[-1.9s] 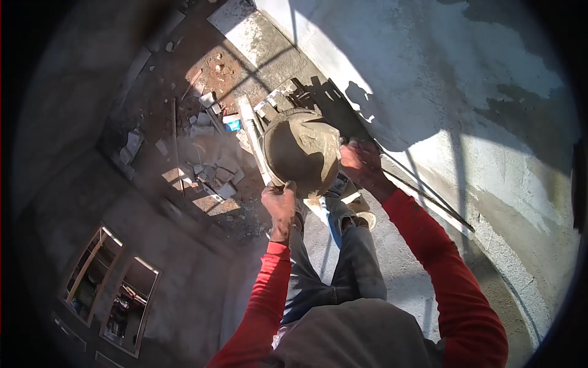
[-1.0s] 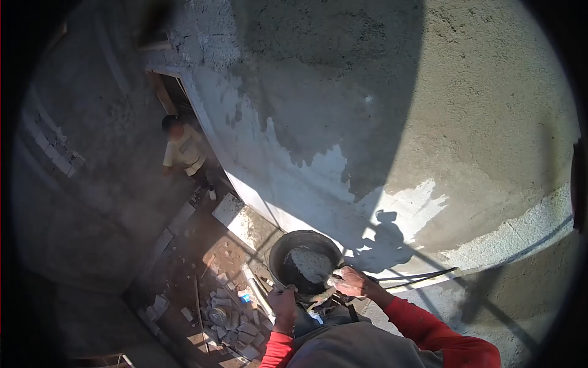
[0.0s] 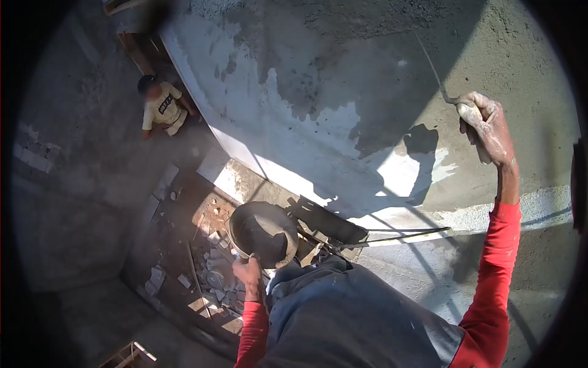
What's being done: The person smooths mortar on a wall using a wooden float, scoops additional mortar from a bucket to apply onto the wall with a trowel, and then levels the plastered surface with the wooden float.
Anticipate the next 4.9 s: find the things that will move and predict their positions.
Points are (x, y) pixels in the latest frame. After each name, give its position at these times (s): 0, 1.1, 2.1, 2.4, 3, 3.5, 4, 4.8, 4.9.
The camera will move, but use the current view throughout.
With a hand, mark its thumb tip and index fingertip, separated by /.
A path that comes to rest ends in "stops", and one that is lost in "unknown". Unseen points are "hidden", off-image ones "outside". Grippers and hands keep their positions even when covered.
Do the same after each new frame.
round mortar bucket: (263, 236) (236, 251) (269, 199) (259, 217) (226, 263) (251, 216) (257, 223) (248, 222) (258, 211)
metal trowel with wooden handle: (439, 83) (205, 139) (287, 208) (258, 169) outside (281, 193) (232, 168) (320, 157) (298, 192)
left hand: (253, 256)/(252, 254) (231, 272)/(228, 269) (257, 226)/(256, 225) (248, 241)/(248, 238) (224, 275)/(222, 275) (245, 236)/(244, 232) (246, 246)/(246, 251) (238, 242)/(235, 239) (247, 230)/(245, 225)
right hand: (459, 106)/(458, 113) (248, 121)/(260, 127) (304, 222)/(310, 216) (288, 181)/(292, 167) outside (301, 211)/(295, 201) (279, 179)/(276, 155) (348, 168)/(350, 158) (320, 211)/(318, 202)

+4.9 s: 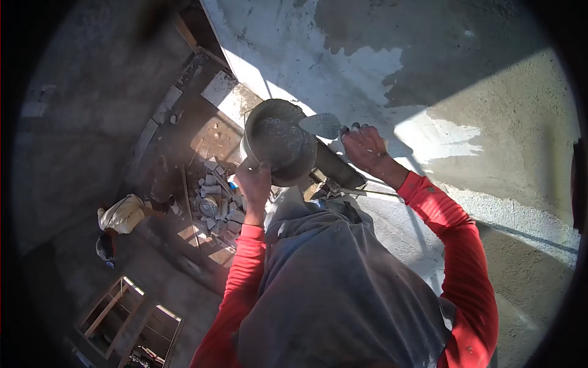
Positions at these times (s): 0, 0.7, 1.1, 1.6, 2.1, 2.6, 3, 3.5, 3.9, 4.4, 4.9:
round mortar bucket: (278, 142) (263, 166) (230, 200) (280, 145) (312, 144) (261, 196) (286, 186) (374, 163) (329, 164) (239, 194) (303, 137)
metal trowel with wooden handle: (326, 127) (292, 62) hidden (326, 119) (356, 116) (531, 100) (482, 136) (367, 170) (436, 124) hidden (337, 128)
left hand: (263, 162)/(260, 155) (250, 191)/(247, 189) (225, 218)/(221, 215) (267, 163)/(263, 166) (291, 162)/(290, 156) (253, 217)/(248, 211) (274, 205)/(268, 201) (350, 179)/(347, 177) (311, 185)/(311, 184) (234, 217)/(229, 214) (280, 154)/(276, 155)
right hand: (347, 154)/(346, 143) (410, 82)/(407, 59) unknown

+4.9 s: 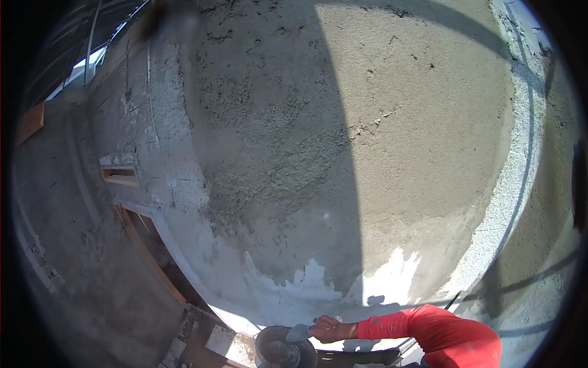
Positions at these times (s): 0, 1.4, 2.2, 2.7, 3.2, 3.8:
round mortar bucket: (285, 350) outside (260, 334) outside outside (250, 344)
metal trowel with wooden handle: (300, 333) (247, 55) (273, 342) (164, 270) (170, 236) (266, 341)
left hand: (274, 366)/(271, 367) outside (252, 350)/(252, 354) outside outside (246, 357)/(244, 359)
right hand: (316, 337)/(314, 332) (235, 50)/(242, 60) (289, 342)/(294, 340) (188, 264)/(196, 259) (188, 233)/(184, 236) (280, 343)/(275, 341)

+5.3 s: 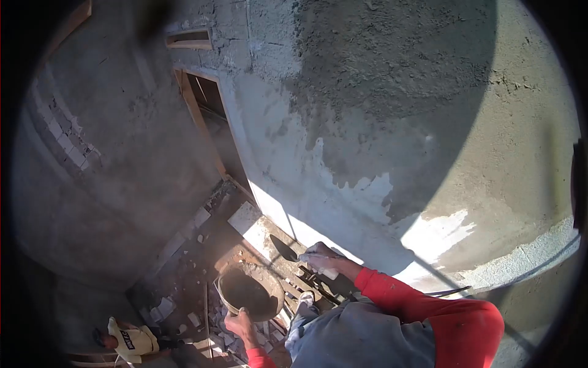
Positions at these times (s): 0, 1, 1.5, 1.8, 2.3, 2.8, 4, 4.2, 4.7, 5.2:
round mortar bucket: (250, 292) (309, 252) (289, 259) (278, 263) (260, 268) (252, 317) (314, 254) (309, 255) (283, 268) (257, 290)
metal trowel with wooden handle: (288, 251) (327, 232) (345, 226) (355, 223) (370, 218) (387, 278) (320, 273) (309, 266) (307, 131) hidden
left hand: (244, 311)/(239, 308) (292, 271)/(291, 268) unknown
right hand: (303, 260)/(305, 263) (345, 241)/(351, 239) unknown

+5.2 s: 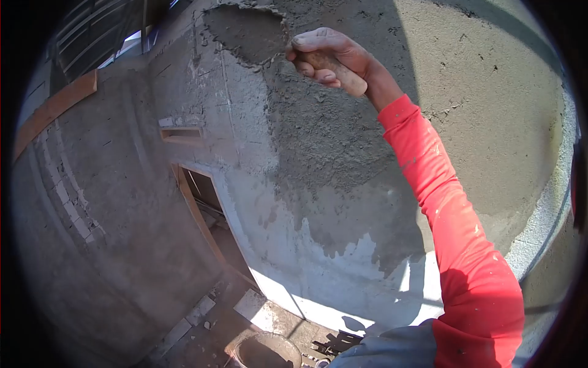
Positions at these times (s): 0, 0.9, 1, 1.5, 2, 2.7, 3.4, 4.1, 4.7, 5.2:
round mortar bucket: (266, 352) (339, 292) (342, 293) (342, 292) (316, 304) (275, 343) (354, 296) (365, 283) (328, 296) (299, 323)
metal trowel with wooden handle: (265, 39) (340, 301) (345, 299) (337, 307) (330, 281) (394, 43) (353, 304) (371, 298) (356, 267) (382, 195)
left hand: (258, 365)/outside (325, 291)/(323, 289) (328, 292)/(327, 286) (322, 295)/(322, 295) (293, 314)/(292, 317) (251, 351)/(247, 352) (333, 295)/(334, 294) (353, 283)/(355, 276) (308, 302)/(307, 295) unknown
right hand: (299, 40)/(296, 56) (355, 316)/(351, 308) (358, 316)/(353, 308) (346, 311)/(352, 319) (344, 295)/(352, 293) (401, 66)/(389, 70) (359, 324)/(360, 320) (378, 298)/(378, 295) (366, 273)/(373, 271) unknown

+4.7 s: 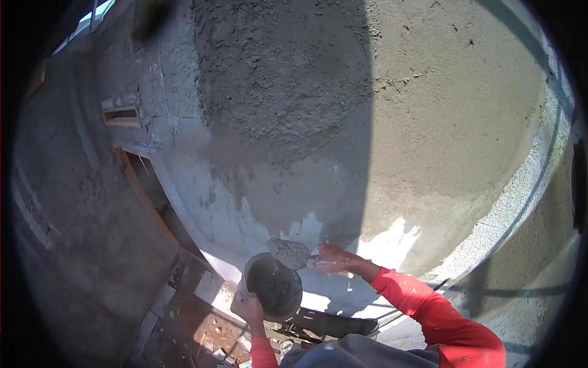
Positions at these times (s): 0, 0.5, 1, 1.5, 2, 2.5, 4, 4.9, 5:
round mortar bucket: (272, 287) (246, 316) (225, 339) (301, 272) (323, 267) (321, 267) hidden (284, 256) (285, 257)
metal trowel with wooden handle: (297, 256) (318, 177) (353, 25) (300, 281) (318, 281) (309, 282) hidden (285, 260) (281, 257)

